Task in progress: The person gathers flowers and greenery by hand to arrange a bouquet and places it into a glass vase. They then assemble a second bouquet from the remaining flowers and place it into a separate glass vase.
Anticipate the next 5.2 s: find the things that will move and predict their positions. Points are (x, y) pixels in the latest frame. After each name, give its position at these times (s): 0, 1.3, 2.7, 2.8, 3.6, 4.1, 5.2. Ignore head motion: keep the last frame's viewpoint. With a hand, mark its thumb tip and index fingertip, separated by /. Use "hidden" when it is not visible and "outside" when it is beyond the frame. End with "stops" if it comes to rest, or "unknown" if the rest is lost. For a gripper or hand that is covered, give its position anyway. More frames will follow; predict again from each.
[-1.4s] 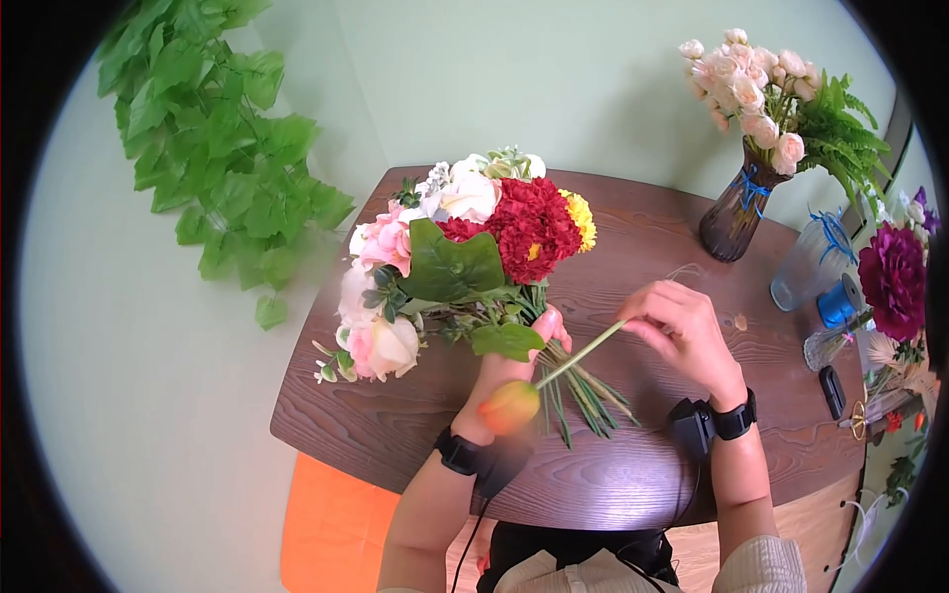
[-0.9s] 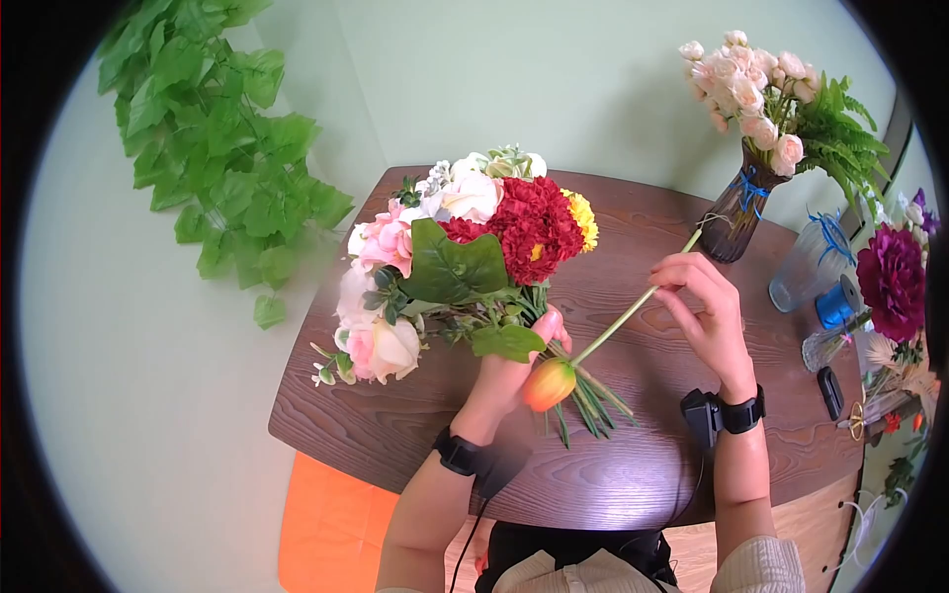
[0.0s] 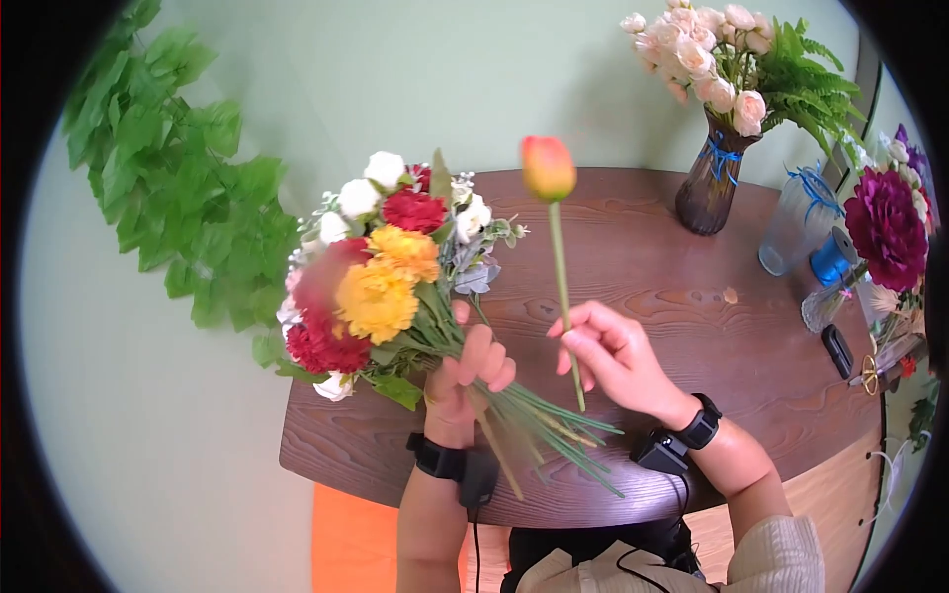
mixed flower bouquet: (393, 289) (400, 284) (363, 292) (362, 293) (341, 311) (338, 313) (345, 297)
orange tulip: (547, 169) (445, 211) (392, 216) (389, 215) hidden hidden (346, 219)
yellow sunflower: hidden (496, 230) (453, 225) (454, 222) (341, 180) (327, 166) (397, 176)
left hand: (446, 364)/(462, 316) (473, 339)/(469, 305) (421, 347)/(424, 307) (421, 345)/(422, 307) (436, 338)/(439, 291) (424, 325)/(435, 295) (422, 352)/(413, 310)
right hand: (570, 337)/(556, 333) (560, 346)/(554, 330) (594, 318)/(592, 312) (592, 317)/(589, 313) (554, 353)/(552, 342) (562, 339)/(562, 328) (555, 361)/(549, 349)

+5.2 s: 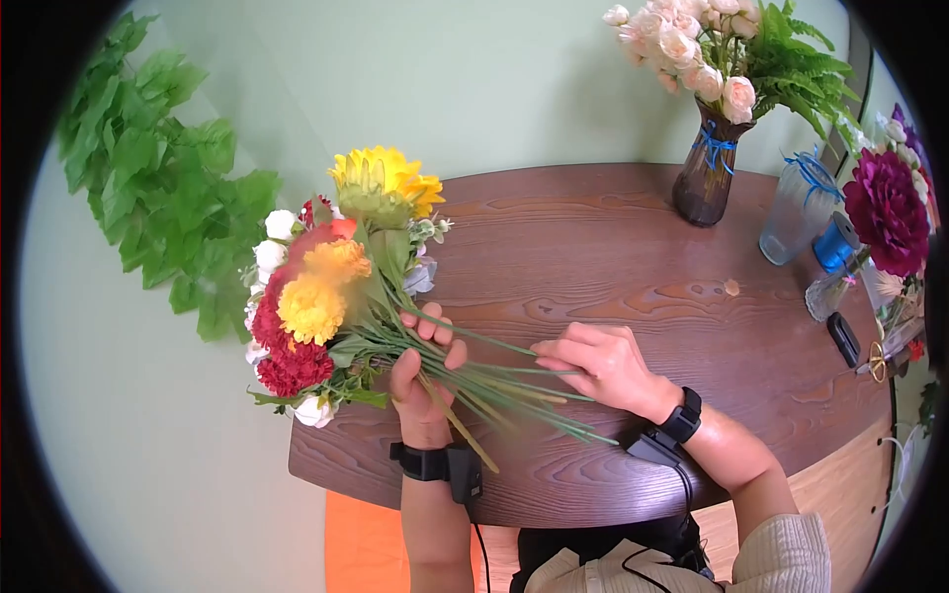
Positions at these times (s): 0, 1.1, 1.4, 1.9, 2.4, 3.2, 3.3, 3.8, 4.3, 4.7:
mixed flower bouquet: (338, 308) (345, 298) (350, 297) (359, 302) (369, 298) (446, 7) outside outside outside (588, 37)
yellow sunflower: (384, 187) (392, 207) (394, 210) (390, 209) (392, 193) outside outside outside (700, 24) hidden
pale blue glass vase with ribbon: (796, 211) (796, 211) (797, 214) (772, 223) (671, 271) (670, 302) stops
left hand: (415, 359)/(405, 319) (423, 340)/(410, 308) (424, 336)/(411, 306) (418, 339)/(404, 309) (413, 339)/(403, 303) (527, 61)/(553, 54) (560, 9)/(583, 14) outside/(658, 2) (686, 69)/(674, 88) (671, 123)/(663, 139)
right hand: (550, 363)/(544, 351) (797, 207)/(840, 216) (803, 175)/(832, 183) (779, 188)/(805, 171) (661, 262)/(692, 203) (654, 165)/(602, 110) (623, 178)/(568, 138) (616, 130)/(613, 139) (635, 175)/(636, 180) (630, 242)/(635, 226)

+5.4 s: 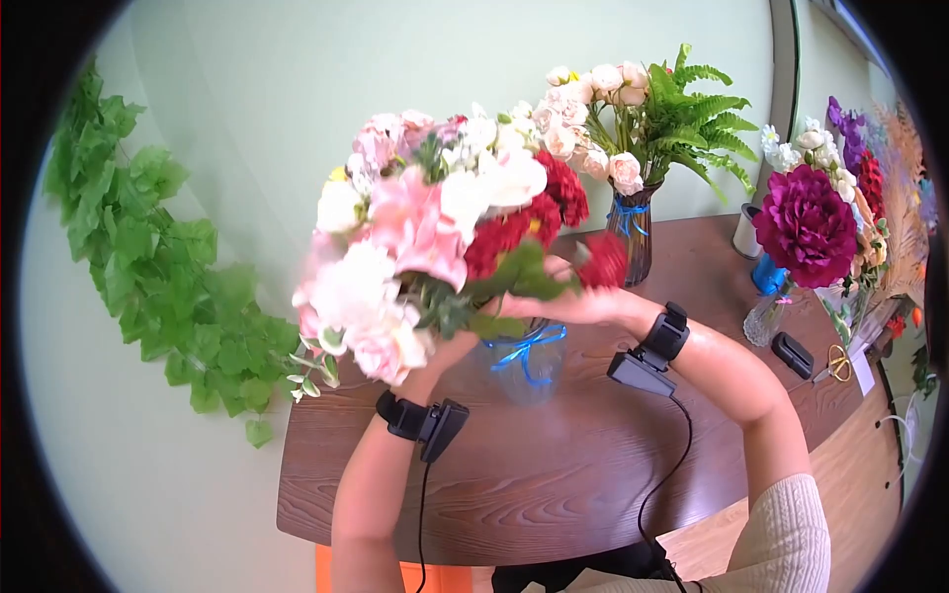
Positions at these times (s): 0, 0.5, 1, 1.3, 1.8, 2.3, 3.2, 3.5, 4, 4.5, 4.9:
mixed flower bouquet: (442, 237) (459, 268) (462, 267) (465, 264) (474, 274) (471, 273) (473, 283) (474, 282) (500, 273) stops
orange tulip: hidden hidden hidden hidden hidden hidden hidden hidden (416, 305) (442, 301) (442, 297)
yellow sunflower: hidden hidden hidden hidden hidden hidden (332, 342) (339, 339) (391, 366) (412, 370) (415, 366)
pale blue glass vase with ribbon: (523, 359) (534, 368) hidden hidden hidden hidden hidden hidden hidden (478, 365) (481, 362)
left hand: (493, 308)/(489, 293) (502, 352)/(492, 326) (523, 368)/(502, 343) (506, 372)/(468, 347) (510, 390)/(479, 354) (503, 394)/(473, 357) (500, 379)/(470, 349) (501, 381)/(466, 348) (508, 400)/(473, 359) stops
right hand: (509, 309)/(496, 284) (539, 333)/(532, 291) (527, 388)/(531, 317) (533, 366)/(533, 325) (521, 377)/(523, 335) (517, 378)/(523, 344) (523, 384)/(520, 353) (523, 389)/(522, 357) (557, 409)/(552, 379) (521, 382)/(524, 354) (531, 377)/(535, 350)

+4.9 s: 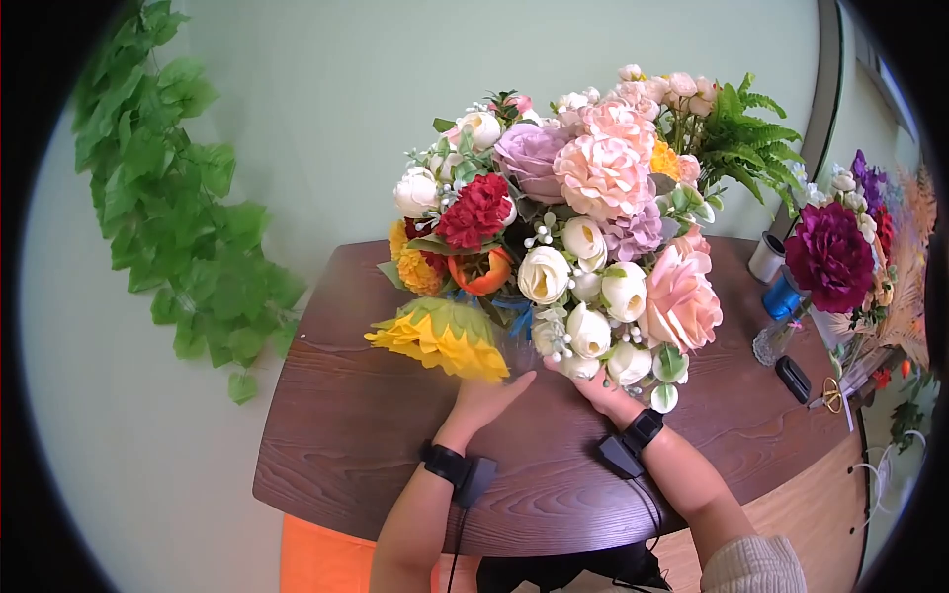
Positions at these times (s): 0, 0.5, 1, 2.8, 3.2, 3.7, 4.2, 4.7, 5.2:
mixed flower bouquet: (546, 249) (555, 226) (552, 223) stops
orange tulip: (479, 270) (519, 268) (518, 267) (515, 260) (517, 259) (517, 258) (515, 260) (505, 264) (493, 261)
yellow sunflower: (439, 338) (509, 348) (500, 346) (500, 343) (501, 343) (500, 342) (496, 344) (486, 352) (477, 352)
pale blue glass vase with ribbon: (516, 341) hidden hidden hidden hidden hidden hidden hidden (505, 310)

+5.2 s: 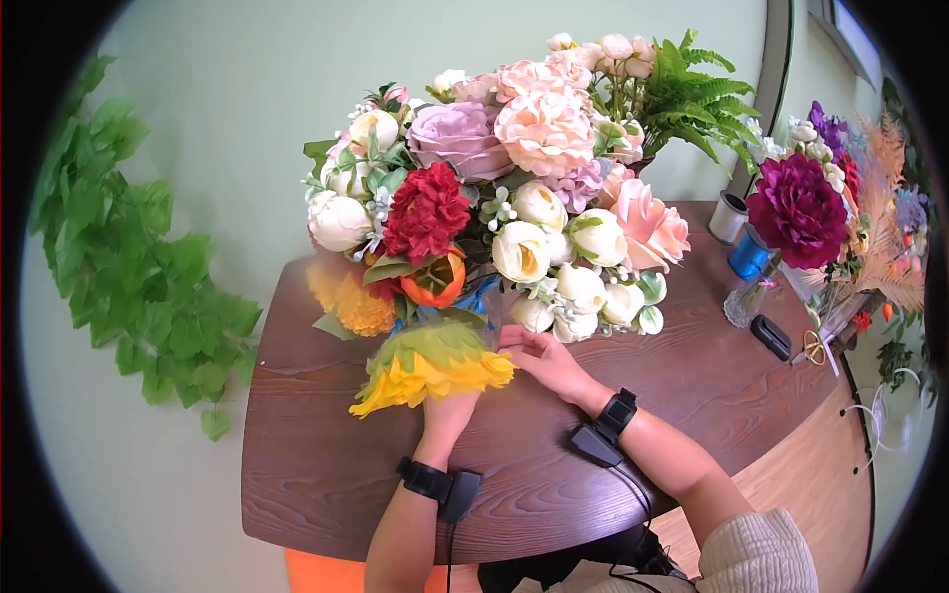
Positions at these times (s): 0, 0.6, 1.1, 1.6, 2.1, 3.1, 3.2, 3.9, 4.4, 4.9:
mixed flower bouquet: (489, 219) (492, 217) (487, 181) (487, 168) (437, 150) (450, 131) stops
orange tulip: (433, 277) (440, 274) (563, 210) (542, 206) (443, 174) (458, 145) stops
yellow sunflower: (433, 371) (435, 369) (594, 295) (570, 282) (466, 243) (456, 211) stops
pale blue glass vase with ribbon: (463, 314) (461, 310) (486, 328) (468, 333) (427, 297) (443, 272) stops
small clear glass vase: (746, 302) (746, 302) (746, 302) (746, 302) (746, 302) (746, 302) (746, 299) (664, 308) (578, 317) (586, 321)
magenta peony bouquet: (804, 208) (804, 208) (804, 208) (804, 208) (804, 208) (804, 208) (805, 208) (691, 239) (602, 188) (603, 187)
left hand: (498, 374)/(466, 347) (499, 375)/(470, 350) (507, 380)/(440, 326) (491, 370)/(436, 330) (478, 365)/(421, 326) (472, 363)/(436, 330) (468, 363)/(433, 330) (471, 362)/(438, 332) stops
right hand: (504, 353)/(501, 341) (502, 356)/(496, 336) (505, 351)/(519, 310) (487, 362)/(503, 296) (435, 321)/(463, 263) (755, 286)/(779, 284) (745, 281)/(769, 280) (624, 343)/(638, 313) (559, 310)/(587, 286) (612, 290)/(634, 266)

